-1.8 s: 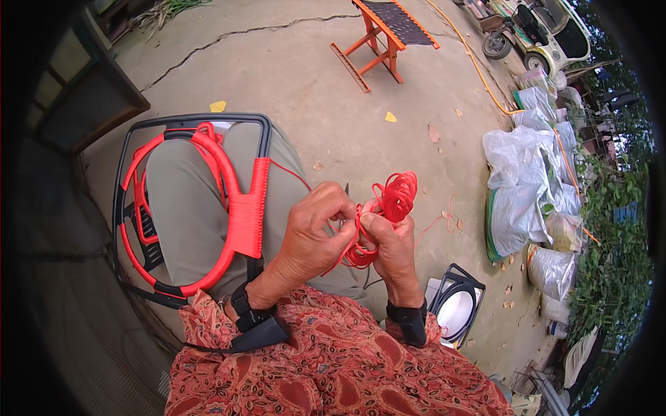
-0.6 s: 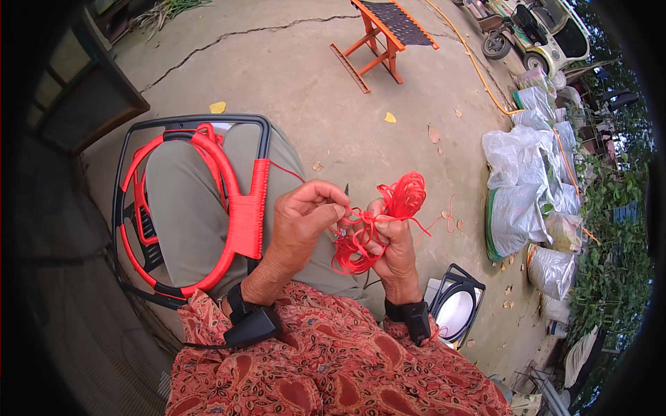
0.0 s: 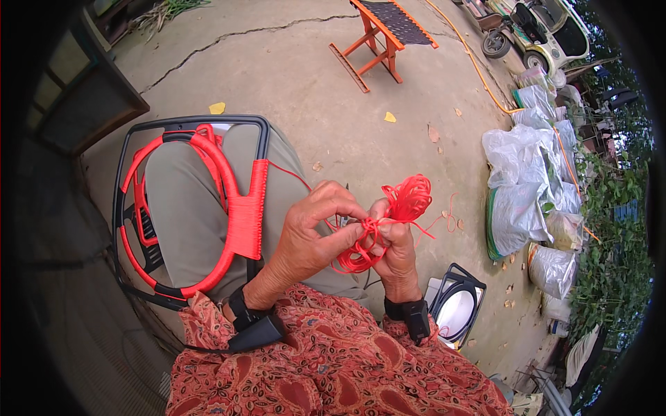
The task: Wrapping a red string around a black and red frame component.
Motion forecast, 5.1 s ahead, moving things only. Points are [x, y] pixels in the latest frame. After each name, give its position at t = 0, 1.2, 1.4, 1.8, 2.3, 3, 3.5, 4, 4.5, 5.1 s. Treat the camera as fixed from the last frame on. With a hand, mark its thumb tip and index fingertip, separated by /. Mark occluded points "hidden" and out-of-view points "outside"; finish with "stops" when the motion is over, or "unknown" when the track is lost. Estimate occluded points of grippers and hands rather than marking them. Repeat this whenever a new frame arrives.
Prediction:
bundle of red string: [399, 210] [387, 216] [384, 217] [385, 215] [391, 214] [407, 211] [444, 208] [442, 200] [420, 198] [448, 208]
left hand: [358, 229]/[360, 216] [344, 218]/[347, 219] [337, 209]/[341, 210] [340, 207]/[342, 197] [335, 195]/[338, 167] [344, 212]/[348, 191] [356, 222]/[364, 189] [374, 241]/[378, 212] [370, 233]/[373, 231] [343, 196]/[353, 201]
right hand: [380, 226]/[375, 218] [358, 226]/[358, 223] [357, 231]/[357, 227] [361, 233]/[361, 229] [368, 231]/[368, 224] [384, 220]/[382, 215] [424, 208]/[420, 204] [430, 198]/[417, 195] [406, 199]/[396, 190] [426, 209]/[423, 199]

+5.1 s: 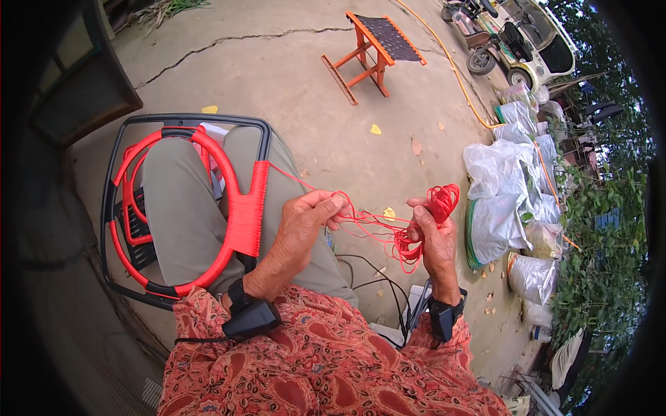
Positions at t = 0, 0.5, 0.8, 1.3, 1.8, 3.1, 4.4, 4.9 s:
bundle of red string: [434, 211] [480, 227] [483, 235] [492, 225] [469, 238] [336, 148] [272, 104] [267, 87]
black frame with red ring: [241, 218] [241, 218] [241, 218] [241, 218] [241, 218] [241, 218] [236, 225] [212, 228]
left hand: [338, 199]/[346, 204] [358, 226]/[368, 222] [358, 223]/[370, 213] [371, 255]/[380, 235] [363, 260]/[364, 259] [372, 273]/[361, 283] [333, 269]/[330, 276] [191, 191]/[214, 194]
right hand: [413, 213]/[410, 204] [475, 227]/[467, 222] [479, 236]/[466, 232] [494, 223]/[484, 208] [484, 212]/[467, 213] [321, 145]/[319, 155] [250, 118]/[263, 125] [237, 102]/[252, 112]

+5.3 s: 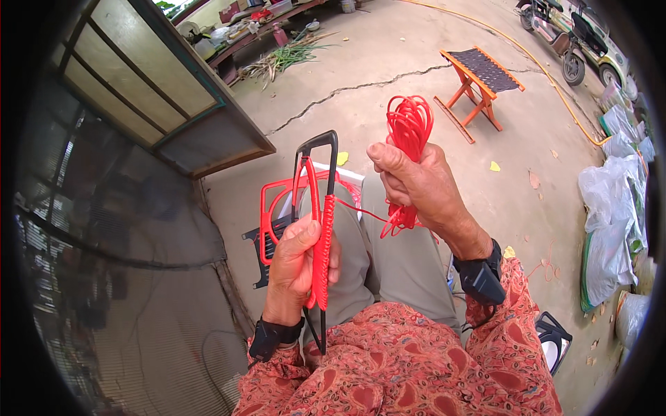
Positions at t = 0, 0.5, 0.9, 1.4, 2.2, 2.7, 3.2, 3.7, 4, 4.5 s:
bundle of red string: [408, 140] [428, 190] [455, 200] [518, 210] [574, 235] [516, 220] [468, 216] [472, 215] [471, 212] [496, 212]
black frame with red ring: [321, 244] [355, 231] [387, 242] [411, 256] [497, 288] [432, 251] [386, 247] [388, 240] [391, 232] [405, 242]
left hand: [316, 217]/[330, 225] [348, 210]/[357, 206] [382, 219]/[381, 212] [402, 217]/[409, 204] [505, 198]/[512, 193] [428, 203]/[443, 204] [387, 218]/[401, 221] [390, 214]/[402, 221] [390, 208]/[402, 213] [401, 220]/[415, 225]
right hand: [373, 154]/[379, 176] [385, 210]/[383, 200] [416, 214]/[415, 207] [487, 208]/[471, 201] [543, 225]/[532, 212] [485, 217]/[483, 215] [440, 218]/[442, 219] [441, 216]/[444, 218] [447, 211]/[446, 216] [471, 210]/[467, 215]

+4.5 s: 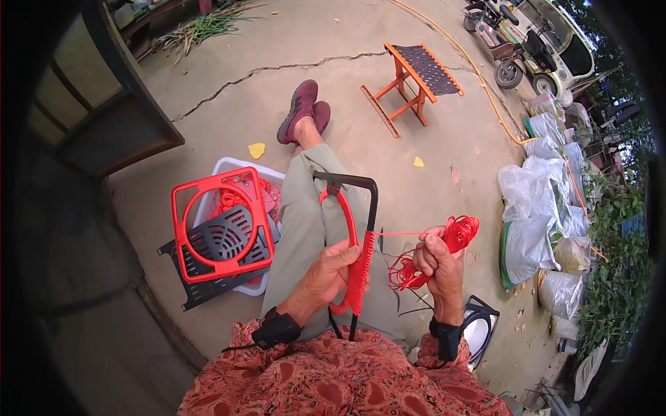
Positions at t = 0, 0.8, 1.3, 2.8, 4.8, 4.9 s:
bundle of red string: [453, 239] [430, 246] [420, 246] [385, 284] [364, 311] [387, 319]
black frame with red ring: [359, 268] [366, 290] [356, 286] [340, 304] stops
left hand: [352, 245]/[364, 247] [327, 223]/[331, 212] [319, 217]/[324, 208] [288, 212]/[292, 205] [287, 203]/[295, 193] [292, 196]/[300, 188]
right hand: [428, 237]/[422, 239] [407, 244]/[403, 246] [396, 243]/[393, 246] [348, 300]/[346, 280] [369, 308]/[358, 289] [372, 312]/[364, 296]

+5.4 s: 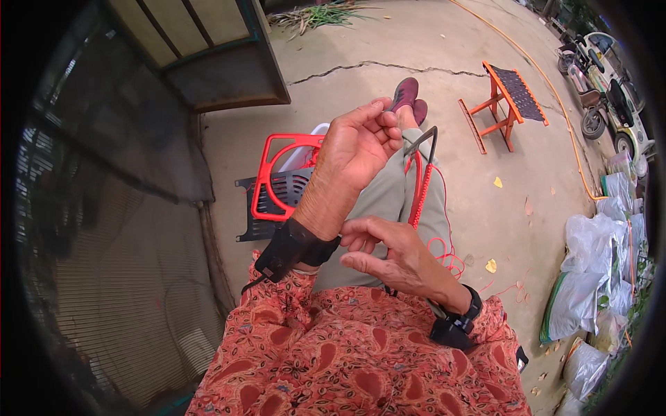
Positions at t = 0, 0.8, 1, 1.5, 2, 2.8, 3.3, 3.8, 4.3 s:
left hand: [376, 104]/[386, 102] [393, 83]/[432, 92] [394, 93]/[445, 109] [528, 197]/[549, 240] [524, 214]/[546, 250] [541, 273]/[538, 299] [531, 309]/[531, 328] [522, 230]/[532, 257] [420, 121]/[447, 137]
right hand: [349, 264]/[347, 231] [350, 274]/[344, 261] [358, 269]/[351, 261] [317, 219]/[319, 215] [334, 244]/[316, 240] [392, 339]/[381, 329] [390, 352]/[380, 342] [367, 279]/[358, 287] [379, 263]/[348, 253]

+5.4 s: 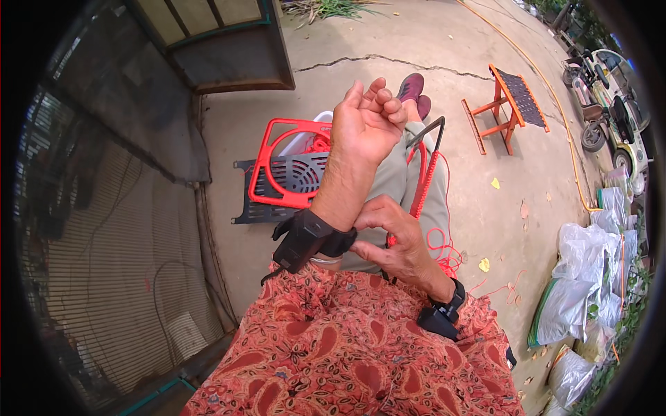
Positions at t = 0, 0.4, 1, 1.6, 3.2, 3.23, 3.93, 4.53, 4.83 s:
left hand: [358, 81]/[382, 81] [357, 78]/[383, 80] [415, 124]/[402, 126] [386, 146]/[382, 146] [339, 44]/[345, 45] [341, 45]/[347, 47] [351, 57]/[359, 58] [391, 139]/[386, 139] [400, 91]/[402, 99]
right hand: [357, 246]/[360, 223] [356, 264]/[360, 251] [342, 228]/[359, 227] [322, 210]/[336, 216] [317, 204]/[325, 181] [317, 204]/[326, 180] [339, 198]/[339, 195] [333, 206]/[337, 208] [346, 197]/[343, 178]

